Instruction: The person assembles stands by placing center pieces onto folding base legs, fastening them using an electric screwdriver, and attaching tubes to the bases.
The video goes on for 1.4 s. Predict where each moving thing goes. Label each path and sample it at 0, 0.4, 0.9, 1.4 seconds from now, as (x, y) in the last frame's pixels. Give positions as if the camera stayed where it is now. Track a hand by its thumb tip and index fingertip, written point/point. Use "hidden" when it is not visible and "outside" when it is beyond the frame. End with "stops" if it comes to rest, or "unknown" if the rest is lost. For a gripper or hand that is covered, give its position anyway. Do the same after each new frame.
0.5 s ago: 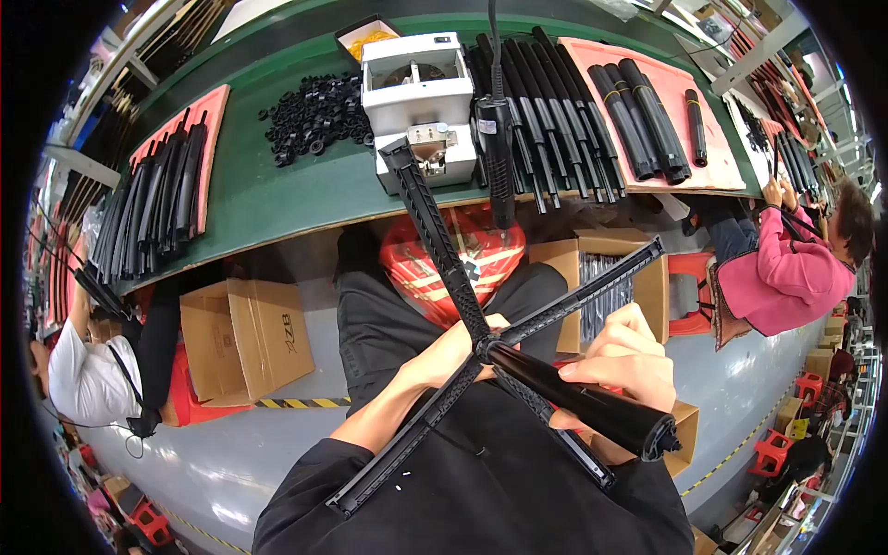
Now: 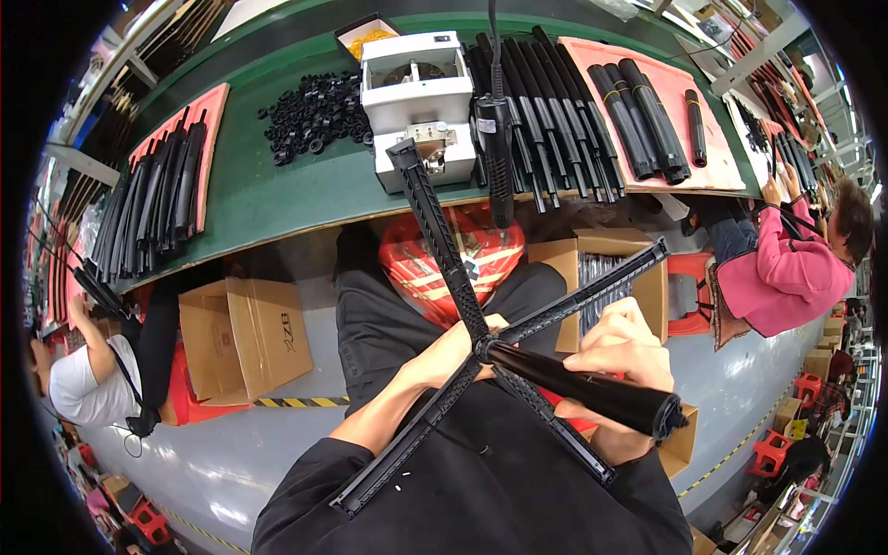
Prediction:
right hand: (537, 415)/(562, 371) (542, 416)/(565, 377) (545, 398)/(562, 368) (545, 410)/(562, 376)

